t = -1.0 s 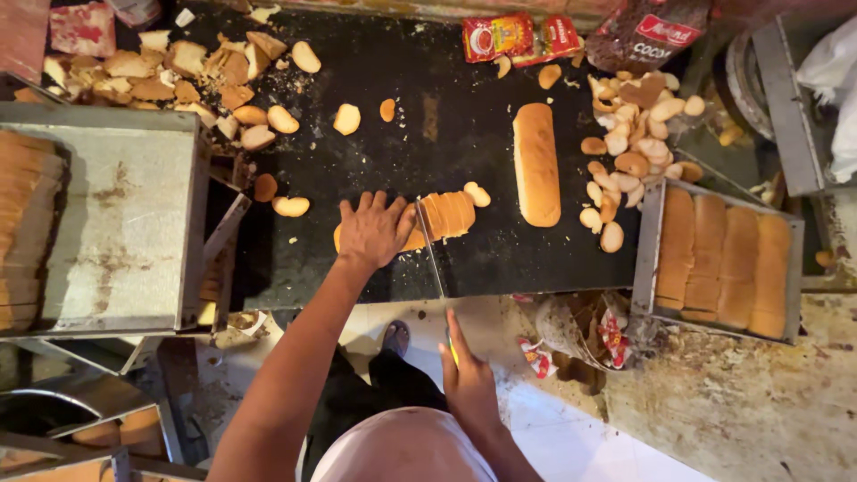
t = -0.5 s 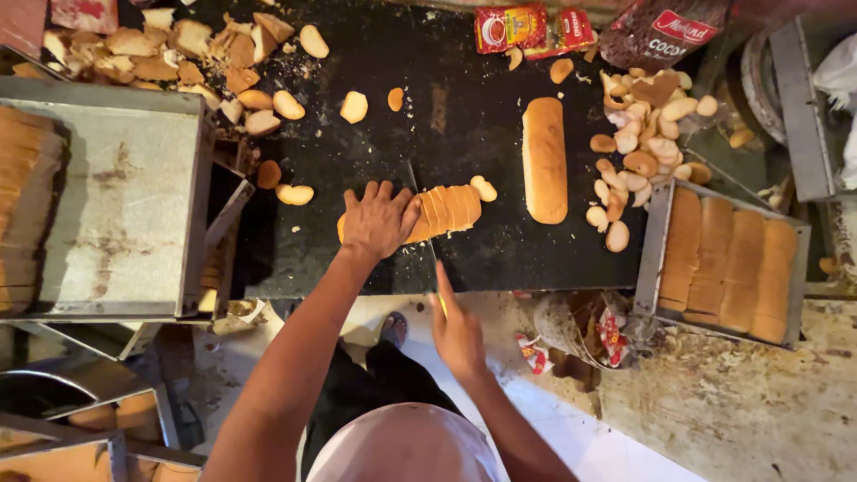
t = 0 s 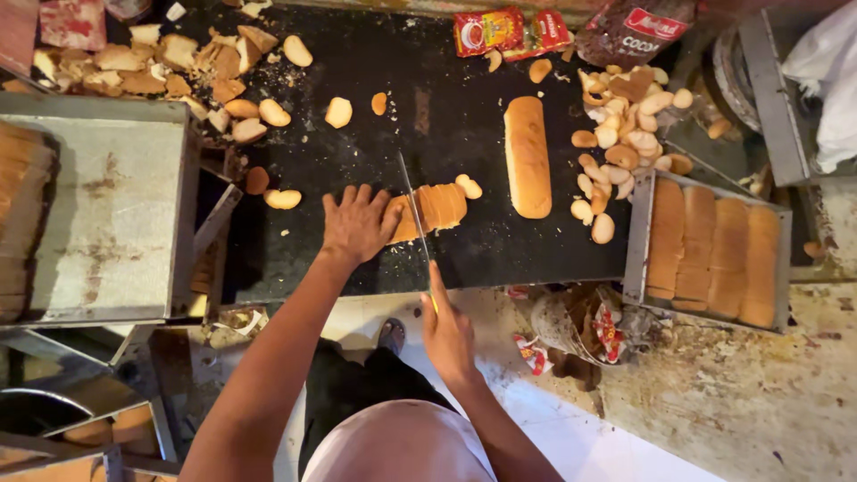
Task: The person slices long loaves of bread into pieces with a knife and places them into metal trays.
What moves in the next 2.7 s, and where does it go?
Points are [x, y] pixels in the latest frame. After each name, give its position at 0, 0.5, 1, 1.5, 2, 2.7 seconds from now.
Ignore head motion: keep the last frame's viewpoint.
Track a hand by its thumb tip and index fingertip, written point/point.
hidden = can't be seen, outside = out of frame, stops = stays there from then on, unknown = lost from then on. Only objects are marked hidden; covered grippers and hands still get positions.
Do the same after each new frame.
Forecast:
long knife with yellow handle: [423, 241] [415, 248] [417, 270] [419, 269] [401, 224] [413, 268]
right hand: [423, 300]/[434, 264] [420, 311]/[430, 274] [418, 319]/[428, 283] [423, 329]/[434, 296] [403, 286]/[414, 249] [414, 326]/[423, 290]

